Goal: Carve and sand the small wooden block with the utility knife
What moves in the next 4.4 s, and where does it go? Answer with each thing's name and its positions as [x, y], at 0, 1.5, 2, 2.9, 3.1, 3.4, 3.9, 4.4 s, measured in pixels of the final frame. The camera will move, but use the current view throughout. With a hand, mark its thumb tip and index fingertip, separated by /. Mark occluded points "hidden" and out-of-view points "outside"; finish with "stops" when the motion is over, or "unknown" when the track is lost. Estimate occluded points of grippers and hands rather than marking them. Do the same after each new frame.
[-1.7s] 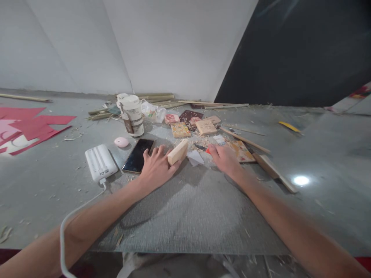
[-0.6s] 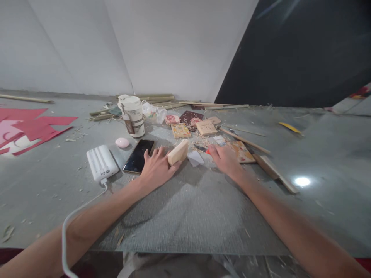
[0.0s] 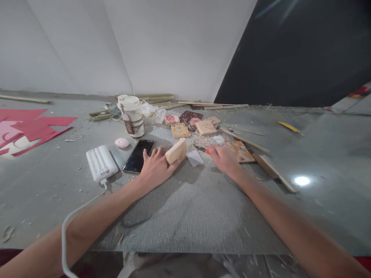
small pale wooden block: [176, 151] [179, 155] [180, 160] [180, 165] [180, 163] [179, 161] [180, 158] [185, 168]
orange-red utility knife: [208, 151] [198, 165] [195, 168] [204, 155] [199, 160] [202, 153] [203, 153] [214, 157]
left hand: [178, 160]/[174, 155] [184, 165]/[185, 151] [175, 171]/[183, 157] [171, 171]/[177, 157] [171, 170]/[175, 155] [171, 169]/[175, 155] [175, 164]/[175, 162] [183, 170]/[176, 178]
right hand: [208, 146]/[211, 158] [192, 164]/[194, 169] [194, 166]/[193, 168] [201, 153]/[205, 162] [197, 159]/[199, 165] [200, 154]/[204, 159] [202, 151]/[207, 156] [200, 157]/[204, 160]

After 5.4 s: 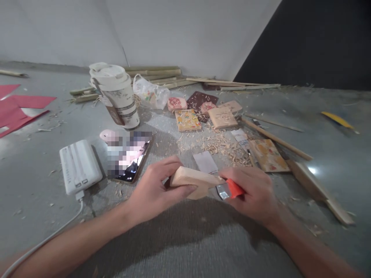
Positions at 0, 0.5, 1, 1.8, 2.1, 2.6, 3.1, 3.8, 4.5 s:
small pale wooden block: [195, 181] [193, 177] [193, 188] [185, 180] [180, 184] [181, 197] [178, 195] [178, 199] [176, 194]
orange-red utility knife: [232, 188] [232, 182] [220, 230] [216, 217] [225, 195] [208, 196] [205, 199] [206, 201] [212, 189]
left hand: [192, 183]/[187, 189] [192, 181]/[191, 181] [188, 179]/[188, 177] [186, 175]/[178, 169] [180, 178]/[175, 169] [186, 196]/[188, 181] [210, 215]/[194, 177] [211, 212]/[197, 184] [209, 204]/[189, 176]
right hand: [221, 185]/[215, 182] [216, 182]/[214, 176] [201, 221]/[214, 216] [205, 214]/[208, 207] [218, 217]/[214, 188] [204, 205]/[199, 187] [201, 206]/[197, 191] [206, 201]/[202, 190] [210, 192]/[206, 181]

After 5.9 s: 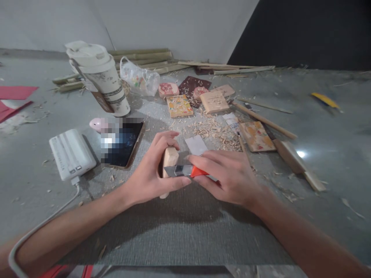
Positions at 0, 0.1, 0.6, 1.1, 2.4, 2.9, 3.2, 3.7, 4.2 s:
small pale wooden block: [169, 168] [169, 167] [170, 163] [167, 161] [171, 165] [170, 162] [170, 164] [169, 158] [168, 153]
orange-red utility knife: [197, 171] [196, 171] [195, 170] [193, 169] [212, 151] [196, 172] [207, 156] [196, 169] [201, 163]
left hand: [193, 180]/[181, 154] [192, 176]/[181, 151] [190, 170]/[183, 145] [190, 171]/[177, 147] [191, 175]/[180, 155] [195, 179]/[181, 150] [189, 170]/[180, 152] [192, 173]/[181, 149] [182, 169]/[179, 145]
right hand: [194, 173]/[190, 164] [194, 172]/[191, 163] [192, 172]/[189, 163] [190, 171]/[189, 158] [205, 153]/[200, 141] [191, 176]/[190, 165] [199, 161]/[198, 148] [188, 172]/[190, 159] [196, 169]/[192, 155]

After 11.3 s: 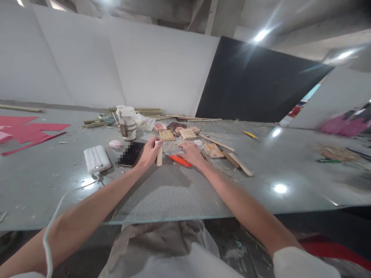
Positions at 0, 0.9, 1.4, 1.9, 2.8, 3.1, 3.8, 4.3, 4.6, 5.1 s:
small pale wooden block: [159, 153] [165, 157] [160, 167] [163, 163] [168, 157] [183, 146] [175, 152] [173, 153] [170, 153] [168, 153]
small gray-white sandpaper piece: [177, 150] [182, 146] [174, 150] [172, 144] [161, 141] [166, 161] [166, 168] stops
left hand: [161, 141]/[159, 146] [171, 150]/[166, 147] [172, 152]/[170, 159] unknown
right hand: [177, 153]/[178, 147] [182, 143]/[184, 148] [172, 148]/[177, 153] [180, 141]/[174, 152] [170, 156]/[170, 153] [185, 141]/[183, 140] [175, 149]/[178, 148] [171, 160]/[175, 145] [169, 161]/[173, 150] [168, 160]/[170, 148]

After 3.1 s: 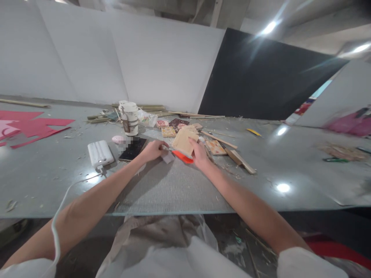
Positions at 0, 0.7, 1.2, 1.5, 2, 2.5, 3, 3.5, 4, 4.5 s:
small pale wooden block: [185, 142] [177, 148] [175, 150] [171, 149] [170, 149] [166, 151] [169, 149] [171, 148] [164, 154] [168, 150]
left hand: [167, 151]/[168, 149] [168, 178]/[171, 164] [170, 183]/[171, 167] stops
right hand: [187, 137]/[185, 137] [177, 146]/[180, 144] [173, 156]/[177, 142] [170, 158]/[175, 146] [170, 157]/[172, 145] [169, 157]/[171, 144] [169, 157]/[172, 144] [169, 157]/[171, 143] [168, 158]/[170, 145] [170, 156]/[172, 142]

